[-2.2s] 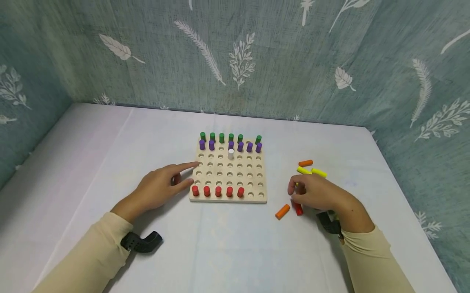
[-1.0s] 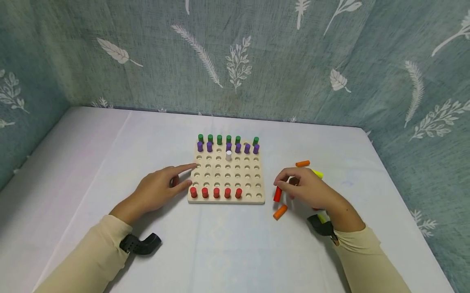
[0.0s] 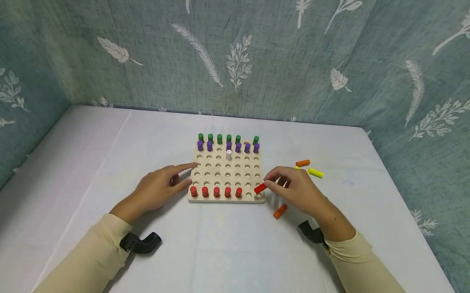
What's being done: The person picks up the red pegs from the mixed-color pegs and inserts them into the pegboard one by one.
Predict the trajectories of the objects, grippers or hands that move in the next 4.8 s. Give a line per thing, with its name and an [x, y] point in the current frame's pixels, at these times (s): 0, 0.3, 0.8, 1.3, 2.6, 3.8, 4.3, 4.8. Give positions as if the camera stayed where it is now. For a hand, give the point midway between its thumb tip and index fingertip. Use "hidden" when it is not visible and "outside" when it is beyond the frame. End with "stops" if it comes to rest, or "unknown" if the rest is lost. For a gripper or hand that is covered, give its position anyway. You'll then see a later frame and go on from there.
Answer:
red peg: [260, 188] [256, 192] [252, 194] stops
right hand: [258, 185] [252, 189] [249, 192] [248, 192] [245, 192] [276, 172] [283, 172] [294, 177]

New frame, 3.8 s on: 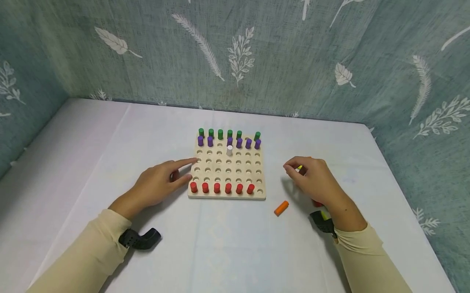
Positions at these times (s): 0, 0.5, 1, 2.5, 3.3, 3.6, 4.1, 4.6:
right hand: [278, 169] [285, 169] [296, 175] [300, 193] [299, 192] stops

